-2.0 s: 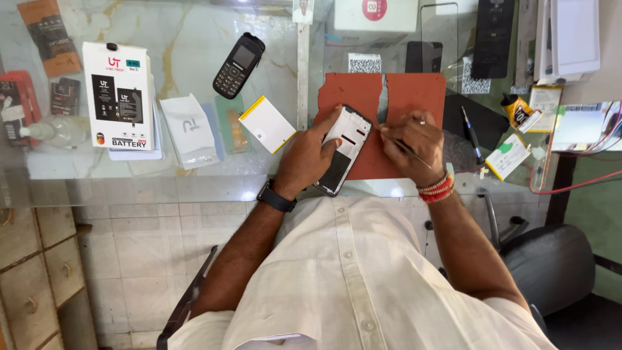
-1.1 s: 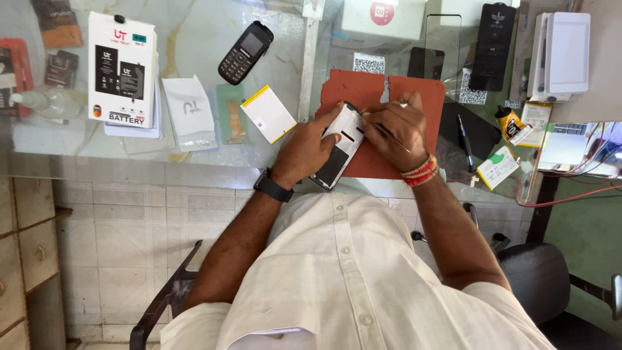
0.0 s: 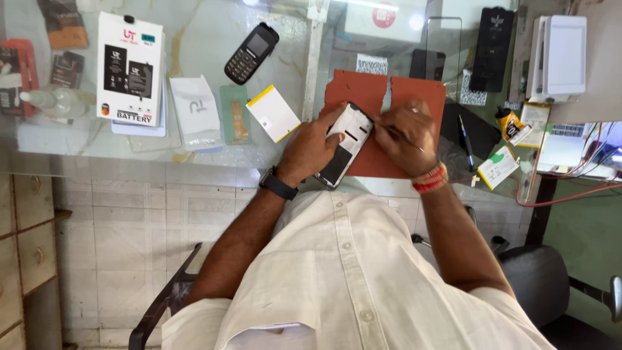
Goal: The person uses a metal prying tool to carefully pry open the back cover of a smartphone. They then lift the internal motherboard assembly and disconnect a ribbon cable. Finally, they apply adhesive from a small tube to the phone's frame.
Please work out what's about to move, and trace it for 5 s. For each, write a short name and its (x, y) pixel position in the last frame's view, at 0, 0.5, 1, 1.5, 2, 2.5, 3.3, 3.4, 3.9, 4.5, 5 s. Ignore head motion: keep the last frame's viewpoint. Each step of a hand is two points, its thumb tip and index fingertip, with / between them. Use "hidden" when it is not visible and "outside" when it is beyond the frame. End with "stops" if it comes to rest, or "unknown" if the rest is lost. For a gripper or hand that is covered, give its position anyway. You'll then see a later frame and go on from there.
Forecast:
opened smartphone frame: (344, 145) (344, 146) (352, 154) (346, 138) (320, 149) (363, 150) (339, 150) (337, 150) (338, 147) (345, 148) (344, 149)
thin metal prying tool: (400, 137) (401, 127) (450, 118) (403, 124) (389, 97) (407, 125) (406, 121) (399, 136) stops
left hand: (343, 137)/(345, 101) (341, 137)/(338, 112) (347, 154)/(357, 123) (329, 145)/(350, 111) (316, 142)/(316, 107) (357, 149)/(371, 121) (339, 138)/(347, 114) (338, 139)/(347, 114) (340, 135)/(346, 112) (347, 134)/(353, 108) (343, 138)/(348, 114)
right hand: (376, 125)/(381, 125) (375, 118)/(375, 115) (434, 107)/(419, 110) (388, 117)/(400, 128) (394, 100)/(396, 101) (388, 122)/(390, 123) (387, 127)/(390, 121) (382, 131)/(386, 121) outside (376, 127)/(380, 117) (376, 119)/(381, 115)

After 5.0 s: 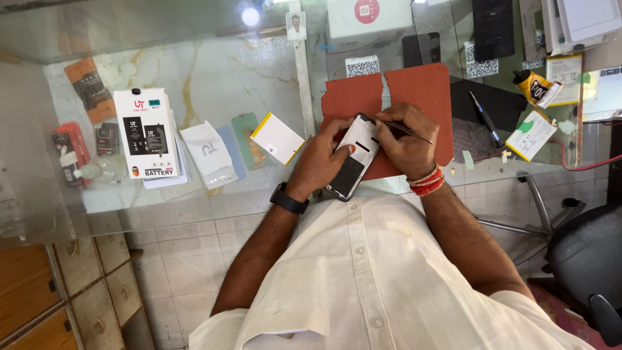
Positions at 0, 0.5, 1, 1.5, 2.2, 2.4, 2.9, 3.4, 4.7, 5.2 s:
thin metal prying tool: (404, 130) (401, 132) (397, 133) (400, 132) (392, 131) (392, 131) (388, 141) (384, 138) (380, 151) (384, 140)
left hand: (351, 147)/(351, 122) (352, 150)/(353, 113) (353, 148)/(355, 111) (352, 148)/(355, 112) (355, 147)/(356, 106) (351, 151)/(353, 113) (353, 149)/(356, 111) (352, 150)/(356, 111) (359, 145)/(363, 102) (359, 148)/(362, 104)
right hand: (379, 121)/(382, 117) (377, 123)/(380, 118) (376, 122)/(379, 119) (377, 122)/(380, 120) (371, 123)/(372, 119) (370, 123)/(373, 119) (367, 129)/(370, 129) (367, 130)/(368, 130) (361, 139)/(360, 139) (368, 129)/(369, 127)

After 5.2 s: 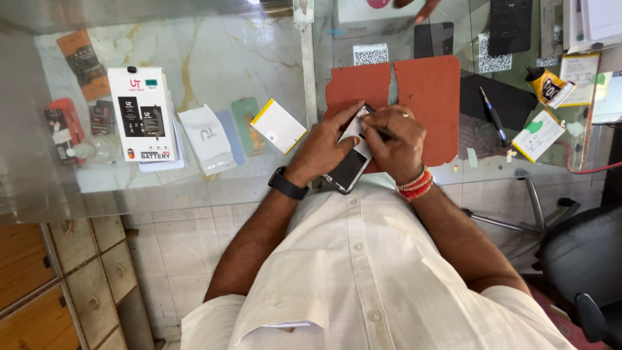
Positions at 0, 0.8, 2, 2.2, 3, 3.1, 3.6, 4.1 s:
thin metal prying tool: (385, 133) (394, 127) stops
right hand: (369, 121)/(370, 119) (376, 113)/(380, 112) stops

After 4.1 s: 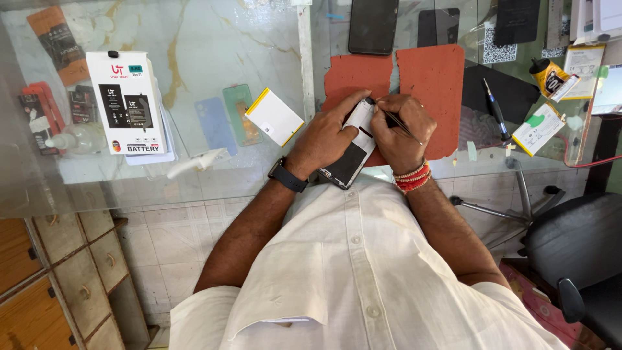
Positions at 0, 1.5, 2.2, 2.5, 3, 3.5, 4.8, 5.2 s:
thin metal prying tool: (398, 122) (390, 118) (391, 130) (391, 129) (370, 148) (380, 138) (402, 131) (390, 131)
left hand: (354, 129)/(366, 86) (355, 134)/(361, 91) (344, 147)/(343, 103) (351, 141)/(348, 115) (347, 150)/(348, 117) stops
right hand: (380, 107)/(383, 106) (371, 107)/(374, 104) (366, 118)/(368, 115) (367, 115)/(369, 114) (355, 136)/(355, 137) (360, 130)/(361, 130) (374, 119)/(379, 117) (363, 122)/(366, 120)

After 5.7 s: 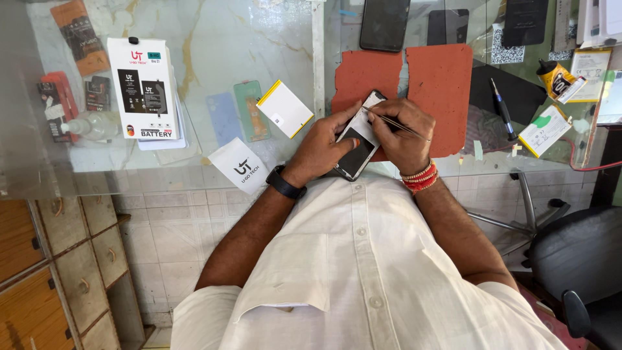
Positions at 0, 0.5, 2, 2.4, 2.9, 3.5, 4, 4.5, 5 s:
opened smartphone frame: (360, 135) (359, 135) (358, 135) (360, 136) (363, 135) (400, 136) (366, 129) stops
thin metal prying tool: (397, 123) (385, 147) (380, 141) (397, 114) (422, 118) (410, 140) (427, 123) (433, 133) (412, 134)
left hand: (355, 144)/(359, 102) (356, 142)/(360, 100) (355, 143)/(360, 100) (355, 144)/(359, 102) (357, 143)/(363, 98) (373, 168)/(401, 118) (354, 122)/(345, 87) (336, 92)/(355, 87) (357, 108)/(359, 100)
right hand: (372, 114)/(376, 111) (362, 129)/(366, 130) (361, 128)/(365, 128) (377, 104)/(381, 102) (388, 109)/(388, 109) (401, 126)/(410, 118) (397, 119)/(405, 131) (403, 133)/(404, 137) (398, 136)/(401, 137)

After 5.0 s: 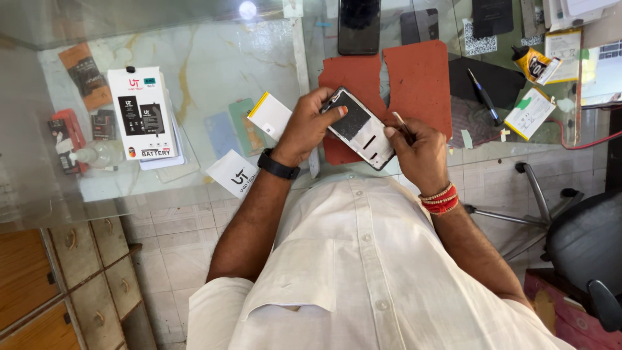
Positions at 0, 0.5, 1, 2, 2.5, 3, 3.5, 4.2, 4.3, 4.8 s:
opened smartphone frame: (360, 128) (350, 127) (347, 124) stops
thin metal prying tool: (403, 126) (406, 127) (414, 155) (408, 133) (408, 129) (411, 135) (421, 160) stops
left hand: (347, 108)/(348, 101) (338, 106)/(336, 82) stops
right hand: (389, 130)/(393, 131) (395, 113)/(397, 122) (388, 142)/(391, 135) (386, 133)/(386, 129) (387, 129)/(388, 127) (388, 133)/(387, 129) (397, 153)/(402, 153) stops

